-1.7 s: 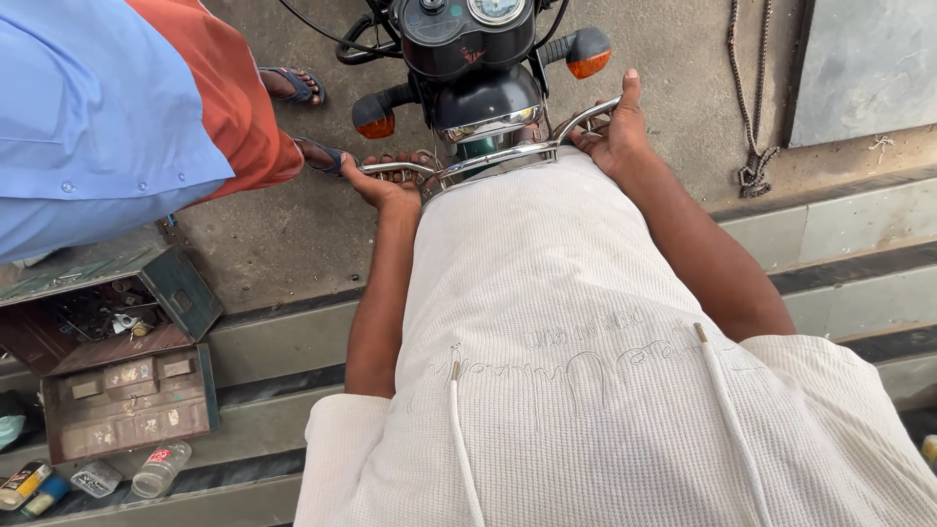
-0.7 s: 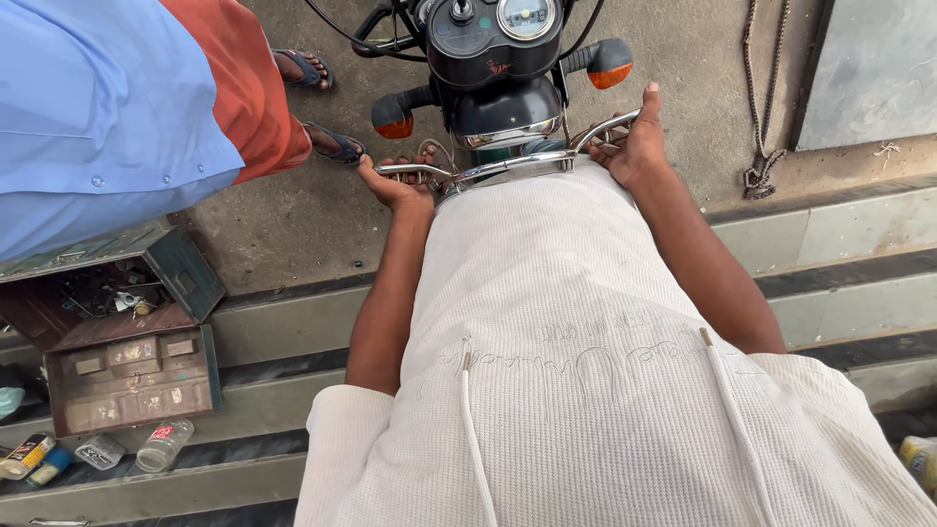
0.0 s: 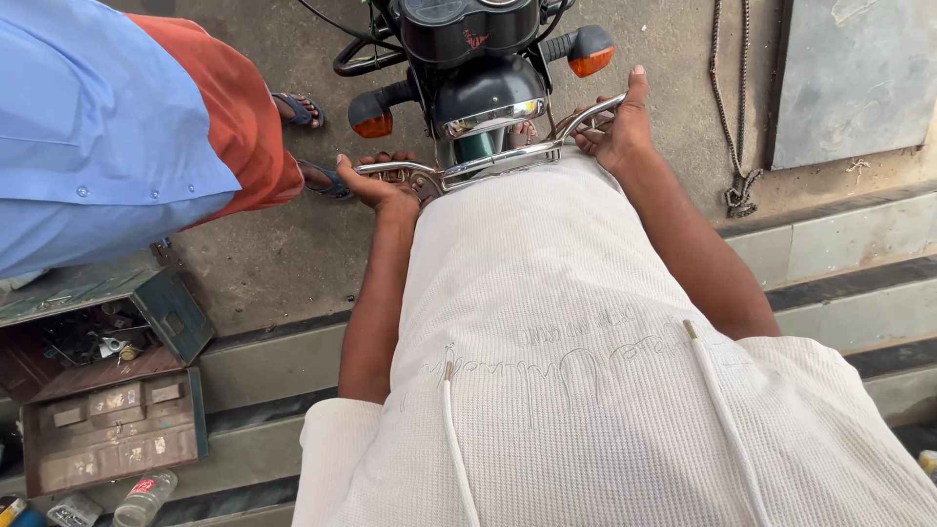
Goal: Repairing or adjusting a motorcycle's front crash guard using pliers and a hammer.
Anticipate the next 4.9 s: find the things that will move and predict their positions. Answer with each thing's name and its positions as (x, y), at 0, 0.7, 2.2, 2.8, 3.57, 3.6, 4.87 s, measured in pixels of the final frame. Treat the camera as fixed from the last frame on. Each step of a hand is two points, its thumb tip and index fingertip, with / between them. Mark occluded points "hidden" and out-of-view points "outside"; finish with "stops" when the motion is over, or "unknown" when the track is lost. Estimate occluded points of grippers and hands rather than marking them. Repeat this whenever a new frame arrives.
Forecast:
small steel sledge hammer: hidden hidden hidden hidden (590, 336) (590, 336) (570, 309)
chrome front crash guard: (498, 158) (498, 160) (480, 146) (497, 130) (527, 115) (534, 110) hidden
left hand: (339, 156)/(369, 163) (351, 168)/(376, 164) (361, 176)/(389, 165) (522, 147)/(506, 119) (547, 116)/(520, 111) (546, 112)/(519, 109) unknown
right hand: (642, 69)/(600, 98) (631, 68)/(593, 95) (620, 71)/(577, 94) (630, 65)/(591, 86) (596, 249)/(593, 254) (595, 262)/(592, 267) (566, 299)/(560, 303)

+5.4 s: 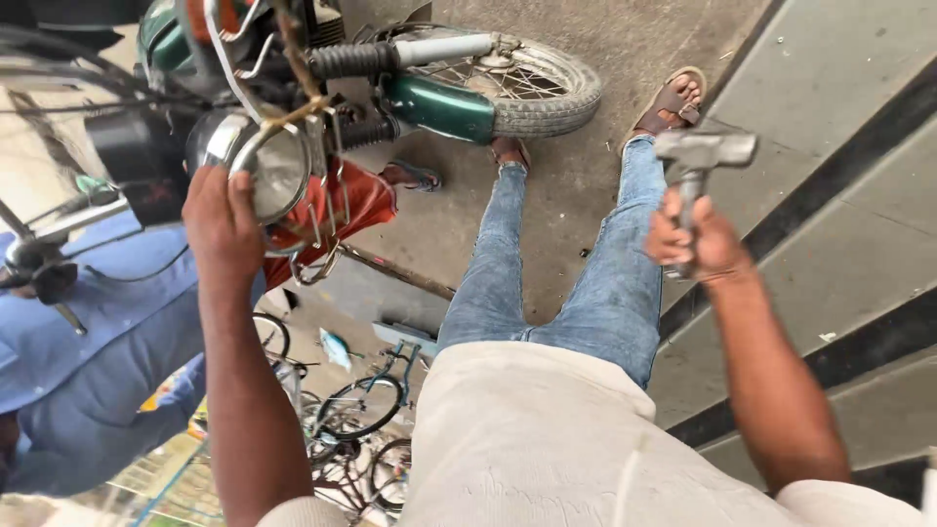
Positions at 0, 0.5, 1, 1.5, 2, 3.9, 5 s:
small steel sledge hammer: (694, 179) (416, 168) (424, 162) (421, 162) (450, 180) (455, 232) (456, 243)
chrome front crash guard: (274, 146) (325, 171) (322, 174) (330, 190) (335, 202) (397, 167) (413, 139)
left hand: (246, 161)/(251, 180) (328, 166)/(315, 194) (321, 172)/(315, 208) (322, 185)/(308, 219) (331, 207)/(314, 244) (361, 124)/(351, 148) (423, 229)/(406, 227)
right hand: (713, 204)/(681, 218) (450, 174)/(425, 197) (475, 154)/(438, 179) (461, 160)/(441, 189) (470, 199)/(455, 219) (489, 211)/(460, 238) (493, 205)/(458, 221)

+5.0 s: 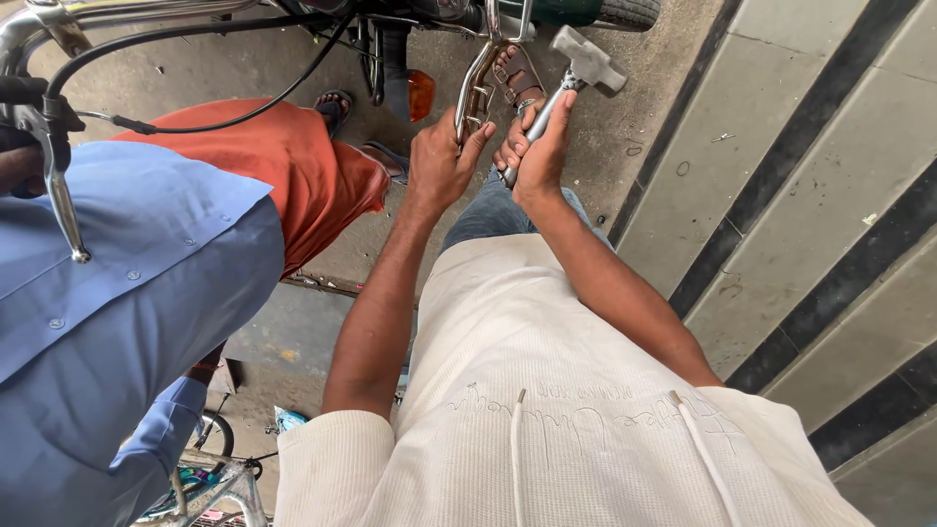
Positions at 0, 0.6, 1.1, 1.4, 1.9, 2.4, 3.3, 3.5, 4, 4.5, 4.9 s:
small steel sledge hammer: (564, 92) (563, 78) (561, 66) (565, 79) outside outside outside outside outside (549, 129) (510, 130)
chrome front crash guard: (495, 22) (481, 21) (469, 15) (458, 2) (425, 5) outside (441, 3) outside (453, 7) stops
left hand: (492, 125)/(470, 129) (483, 131)/(462, 140) (475, 135)/(454, 149) (469, 139)/(449, 150) (448, 158)/(428, 172) (443, 172)/(427, 184) (446, 176)/(429, 190) (450, 175)/(432, 190) (450, 172)/(430, 191) (452, 162)/(434, 176) (451, 157)/(430, 172)
right hand: (572, 93)/(527, 121) (565, 86)/(521, 113) (570, 85)/(529, 119) (568, 89)/(527, 119) outside/(567, 36) outside outside/(530, 9) outside/(532, 11) outside/(563, 37) (545, 135)/(506, 157) (529, 139)/(496, 165)

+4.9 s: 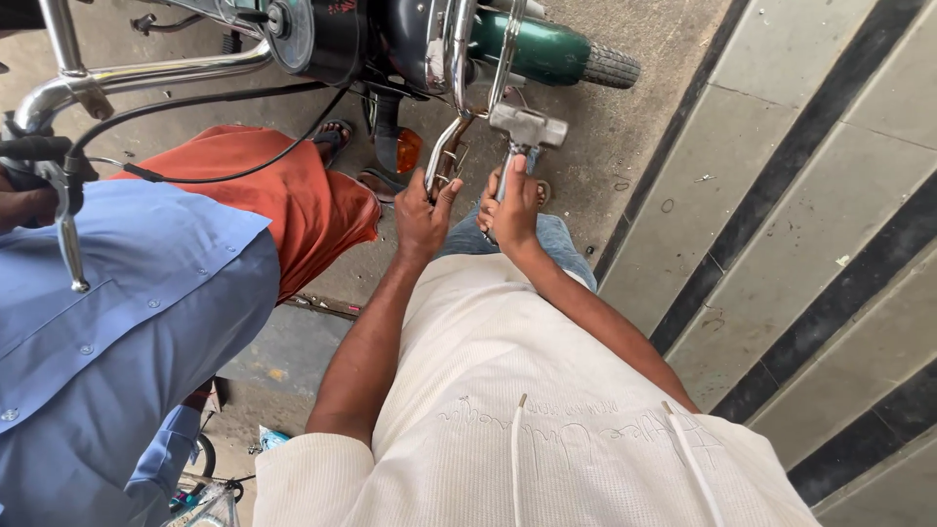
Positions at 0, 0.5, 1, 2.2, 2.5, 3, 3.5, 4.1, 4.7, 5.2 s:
small steel sledge hammer: (517, 152) (545, 155) (566, 139) (582, 5) (674, 53) (683, 31) outside outside outside (399, 8)
chrome front crash guard: (468, 37) (478, 41) (464, 25) (472, 35) (466, 63) (426, 113) (412, 124) (427, 99) (427, 106) (434, 115)
left hand: (459, 178)/(439, 192) (462, 175)/(442, 190) (454, 173)/(432, 186) (434, 177)/(416, 188) (436, 180)/(391, 177) (394, 201)/(349, 218) (372, 189)/(377, 202) (376, 167)/(387, 198) stops
right hand: (535, 160)/(503, 185) (555, 156)/(512, 174) (558, 154)/(514, 170) (598, 6)/(559, 60) (681, 44)/(658, 100) (684, 24)/(685, 78) (574, 13)/(603, 34) outside (393, 2)/(417, 20) outside/(417, 8)

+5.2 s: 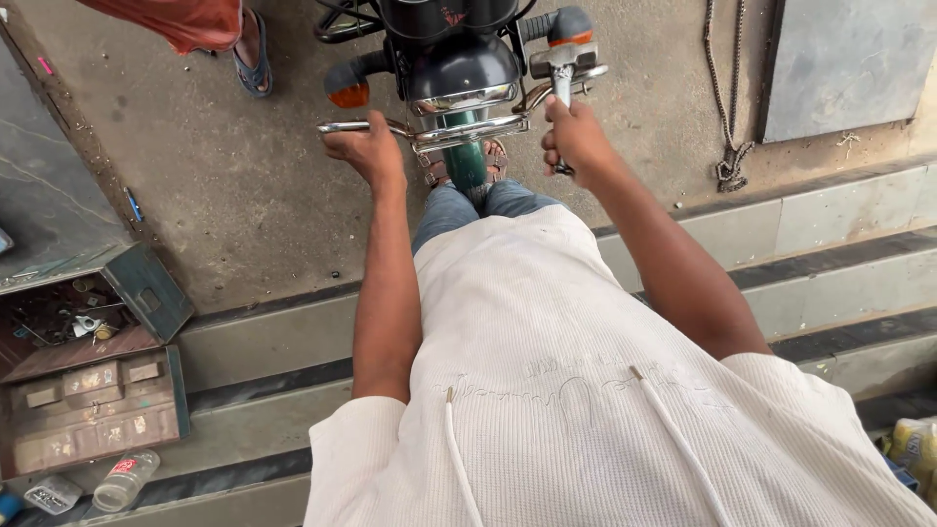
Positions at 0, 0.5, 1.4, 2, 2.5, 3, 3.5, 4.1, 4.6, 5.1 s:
small steel sledge hammer: (562, 83) (560, 85) (623, 97) (632, 253) (606, 204) (615, 208) (614, 218) (608, 225) (612, 233) (603, 228)
left hand: (375, 112)/(343, 123) (373, 116)/(345, 127) (375, 115)/(350, 126) (402, 181)/(375, 180) (398, 150)/(424, 140) (381, 147)/(427, 146) (380, 154)/(426, 156) (384, 145)/(424, 145) stops
right hand: (579, 83)/(570, 99) (565, 89)/(557, 109) (617, 105)/(604, 123) (625, 243)/(620, 254) (603, 203)/(595, 218) (612, 201)/(604, 215) (609, 218)/(596, 231) (599, 228)/(589, 241) (598, 239)/(597, 257) (581, 250)/(585, 250)

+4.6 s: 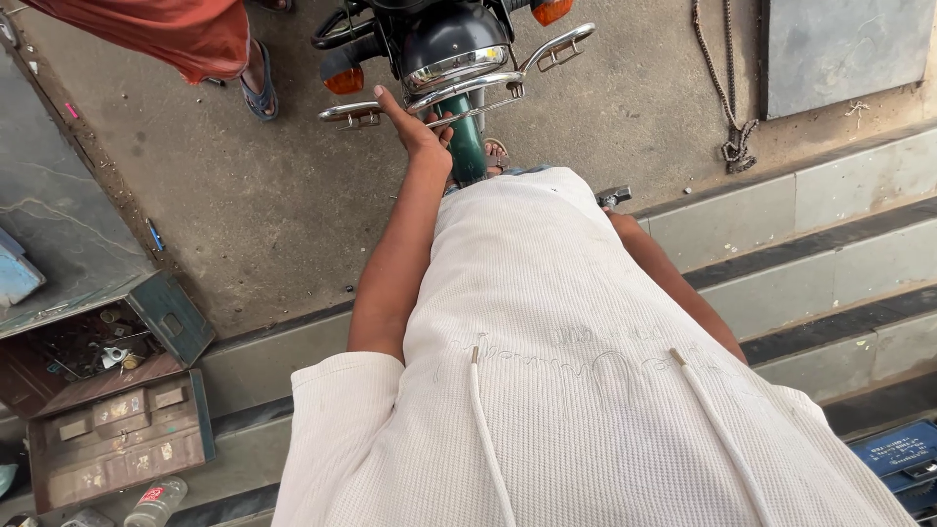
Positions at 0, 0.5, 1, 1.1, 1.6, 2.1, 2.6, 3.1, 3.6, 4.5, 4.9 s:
small steel sledge hammer: (613, 199) (604, 200) (602, 200) (605, 197) (614, 211) (622, 144) (604, 149) (611, 130) (419, 67) (259, 97) (263, 91)
chrome front crash guard: (466, 88) (464, 88) (464, 86) (463, 84) (405, 106) (301, 151) (233, 180) (212, 180) (226, 160) (189, 142) (191, 138)
left hand: (377, 92)/(418, 103) (376, 91)/(418, 104) (375, 90)/(415, 102) (375, 89)/(413, 101) (309, 102)/(366, 107) (256, 161)/(272, 178) (190, 191)/(214, 192) (152, 171)/(164, 174) (157, 145)/(182, 139) (145, 144)/(135, 141) (144, 138)/(136, 134)
right hand: (600, 205)/(601, 226) (583, 223)/(587, 225) (584, 225)/(586, 233) (584, 225)/(587, 233) (607, 209)/(600, 226) (617, 139)/(614, 160) (600, 148)/(600, 168) (604, 135)/(612, 150) (428, 85)/(450, 96) (258, 109)/(287, 71) (263, 109)/(292, 70)

